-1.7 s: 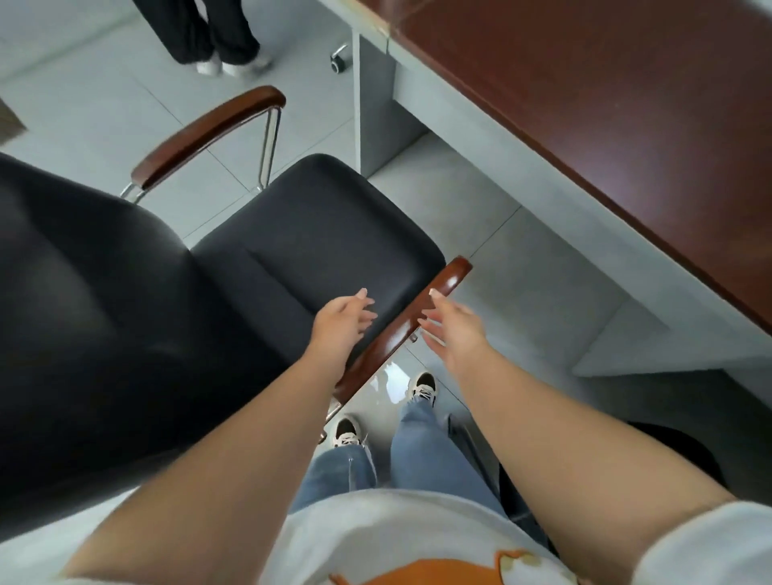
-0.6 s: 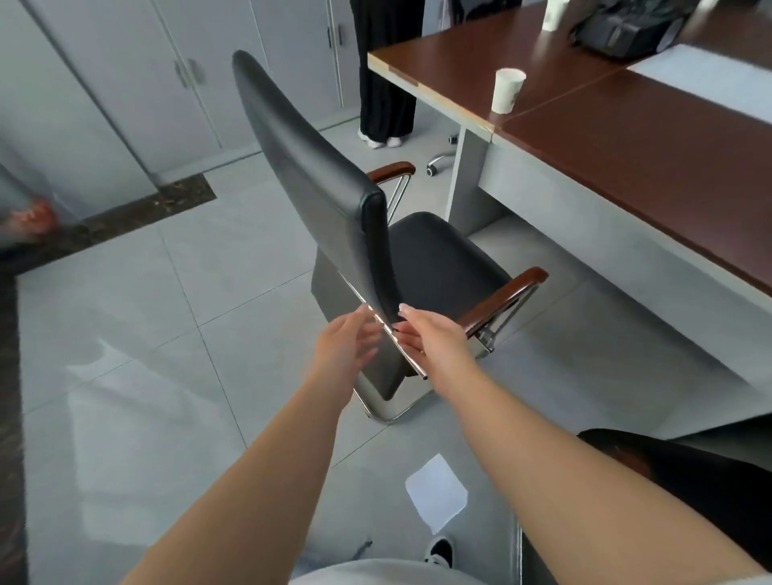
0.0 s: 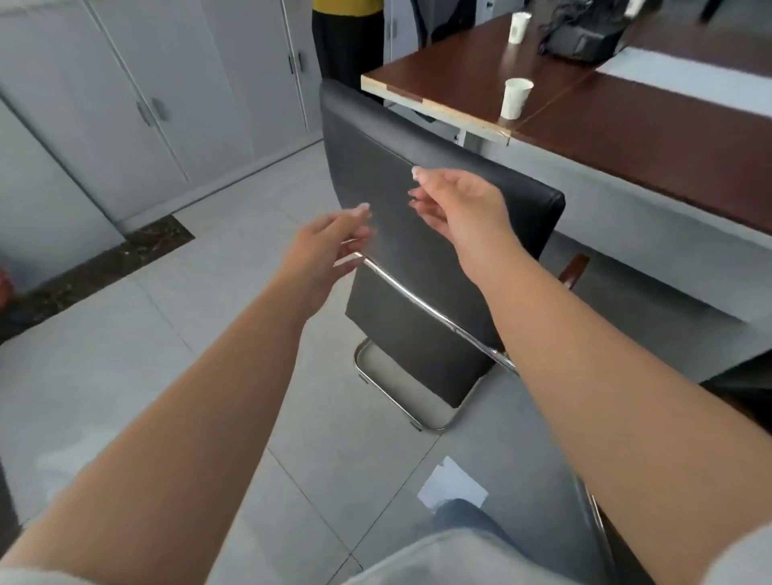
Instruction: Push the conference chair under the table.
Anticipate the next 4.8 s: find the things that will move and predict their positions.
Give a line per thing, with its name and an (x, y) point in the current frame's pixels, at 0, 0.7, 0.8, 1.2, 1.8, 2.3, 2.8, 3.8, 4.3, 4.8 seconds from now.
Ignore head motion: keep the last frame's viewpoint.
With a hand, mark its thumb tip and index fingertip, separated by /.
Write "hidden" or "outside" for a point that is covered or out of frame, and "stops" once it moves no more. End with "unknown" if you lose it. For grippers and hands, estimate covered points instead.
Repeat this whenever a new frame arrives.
black chair with wooden armrests: (434, 265) (437, 264) (434, 269) (437, 273) (460, 276) (464, 259) (468, 271) (462, 270) stops
left hand: (367, 207)/(371, 216) (394, 104)/(401, 101) (383, 103)/(397, 100) (378, 126)/(393, 109) (421, 117)/(422, 106) (435, 96)/(437, 81) (423, 101)/(422, 90) (392, 104)/(385, 95) (382, 96)/(369, 87) (387, 89)/(396, 70)
right hand: (411, 171)/(413, 181) (417, 145)/(455, 168) (413, 146)/(460, 164) (399, 143)/(462, 160) (446, 137)/(511, 155) (461, 114)/(509, 130) (444, 113)/(501, 134) (435, 114)/(482, 131) (416, 106)/(466, 126) (414, 114)/(465, 101)

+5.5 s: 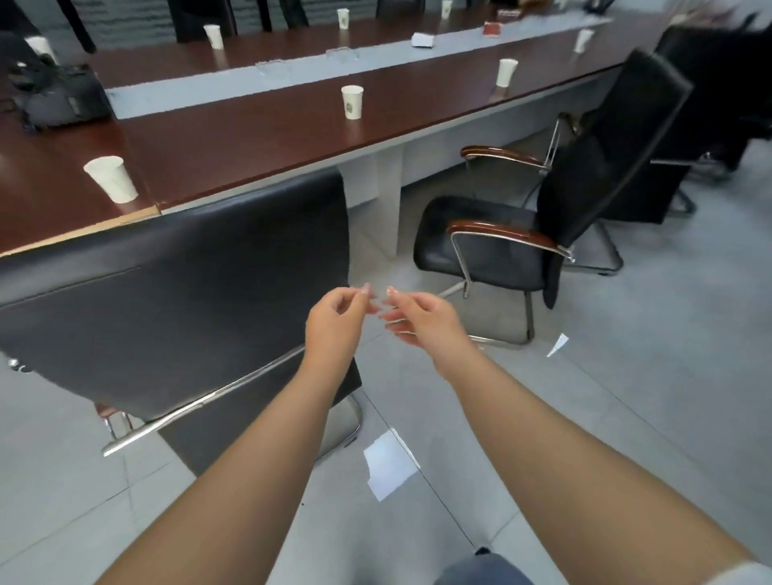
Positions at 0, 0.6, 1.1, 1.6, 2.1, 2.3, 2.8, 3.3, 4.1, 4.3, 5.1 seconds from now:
black chair with wooden armrests: (543, 217) (543, 217) (543, 217) (543, 217) (543, 217) (543, 217) (530, 212) (501, 214) (477, 220) (495, 210) (495, 210)
left hand: (365, 284)/(376, 297) (539, 222)/(546, 236) (530, 204)/(535, 218) (478, 208)/(485, 216) (474, 215)/(482, 232) (476, 220)/(484, 233) (473, 222)/(478, 233) (423, 188)/(426, 198) (382, 203)/(387, 207) (388, 197)/(396, 201) (447, 172)/(451, 185)
right hand: (388, 288)/(383, 302) (567, 226)/(556, 239) (555, 208)/(550, 218) (508, 197)/(505, 209) (492, 210)/(494, 220) (494, 221)/(501, 236) (490, 226)/(505, 235) (437, 198)/(444, 216) (404, 203)/(406, 217) (406, 188)/(407, 197) (467, 170)/(466, 177)

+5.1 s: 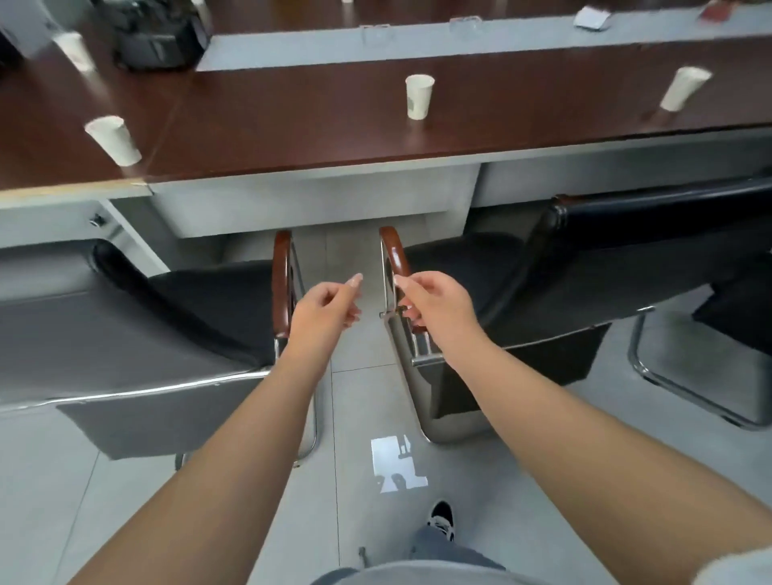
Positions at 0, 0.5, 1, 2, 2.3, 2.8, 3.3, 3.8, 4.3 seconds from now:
black chair with wooden armrests: (555, 296) (555, 296) (555, 296) (555, 296) (555, 296) (517, 300) (507, 307) (448, 321) (448, 321)
left hand: (357, 272)/(360, 292) (444, 381)/(443, 419) (763, 453)/(743, 480) outside outside/(745, 166) (727, 208)/(667, 184) outside/(727, 177) outside outside
right hand: (398, 277)/(399, 285) (486, 397)/(478, 411) outside outside outside outside outside outside outside

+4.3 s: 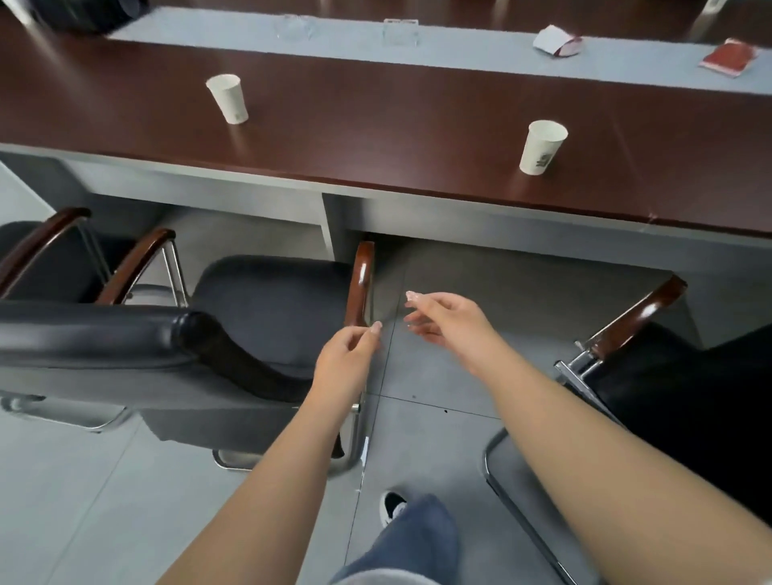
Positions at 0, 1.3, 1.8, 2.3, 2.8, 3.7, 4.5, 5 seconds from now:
black chair with wooden armrests: (217, 350) (232, 389) (260, 411) (270, 408) (245, 387) stops
left hand: (378, 320)/(385, 337) (346, 317)/(354, 335) (371, 338)/(382, 362) (369, 343)/(381, 356) (367, 317)/(383, 316) outside outside outside
right hand: (406, 292)/(405, 305) (348, 291)/(353, 308) (381, 315)/(388, 334) (397, 322)/(405, 335) (390, 312)/(385, 328) outside outside outside/(29, 309)

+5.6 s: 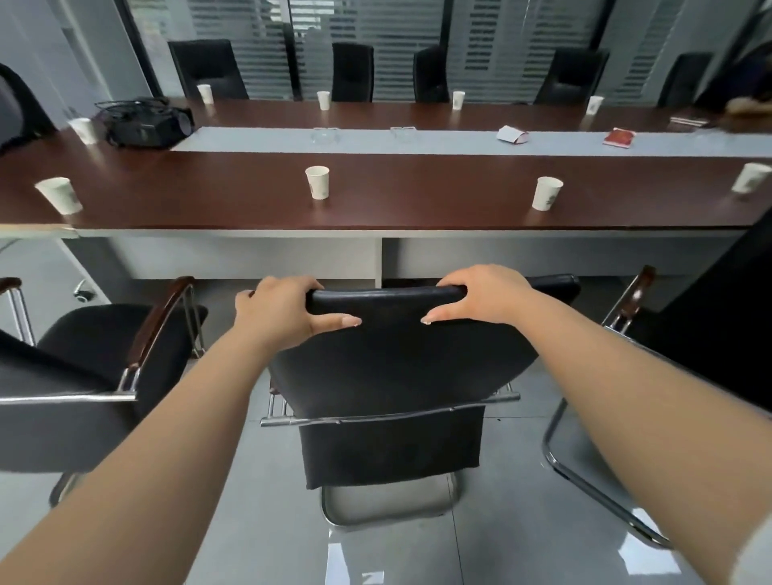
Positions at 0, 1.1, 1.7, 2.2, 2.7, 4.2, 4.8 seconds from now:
black chair with wooden armrests: (392, 386) (383, 354) (371, 351) (371, 359) (370, 360) (321, 363) (321, 363)
left hand: (359, 315)/(324, 298) (336, 260)/(304, 253) (308, 261)/(282, 250) (308, 276)/(284, 260) (308, 275)/(287, 253) (740, 326)/(747, 337) (644, 240)/(645, 251)
right hand: (415, 312)/(429, 289) (390, 265)/(415, 248) (367, 269)/(409, 266) (367, 279)/(395, 254) (368, 278)/(397, 253) (760, 345)/(769, 371) (659, 248)/(658, 260)

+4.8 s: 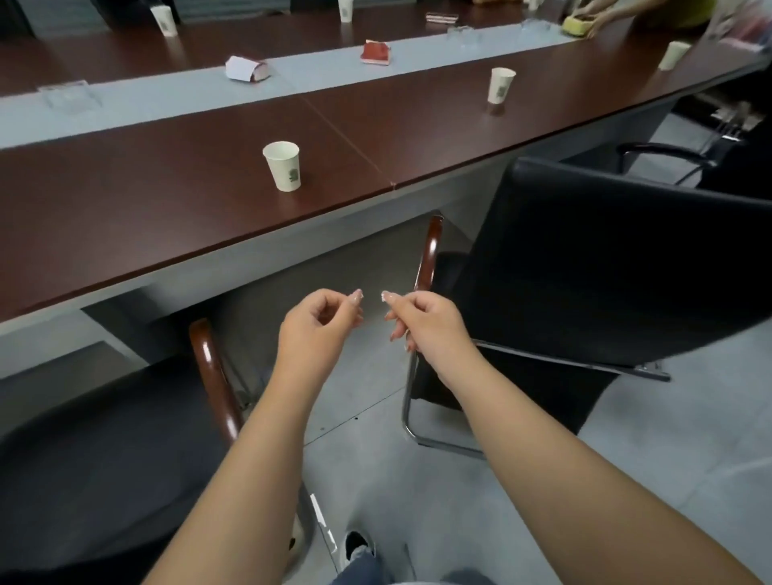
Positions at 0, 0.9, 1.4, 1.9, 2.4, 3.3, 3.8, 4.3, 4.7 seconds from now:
black chair with wooden armrests: (579, 289) (579, 289) (500, 305) (504, 317) (522, 327) (487, 348) (485, 366) (494, 398) (522, 383)
left hand: (357, 288)/(362, 307) (373, 194)/(374, 201) (415, 234)/(412, 240) (431, 248)/(429, 261) (433, 269)/(434, 282) (387, 295)/(393, 308) (371, 337)/(378, 350) (363, 402)/(377, 407) (337, 498)/(355, 496)
right hand: (384, 290)/(385, 315) (399, 198)/(396, 210) (429, 235)/(435, 256) (427, 258)/(423, 281) (430, 280)/(430, 313) (396, 306)/(393, 336) (378, 359)/(383, 377) (380, 401)/(379, 419) (365, 472)/(361, 486)

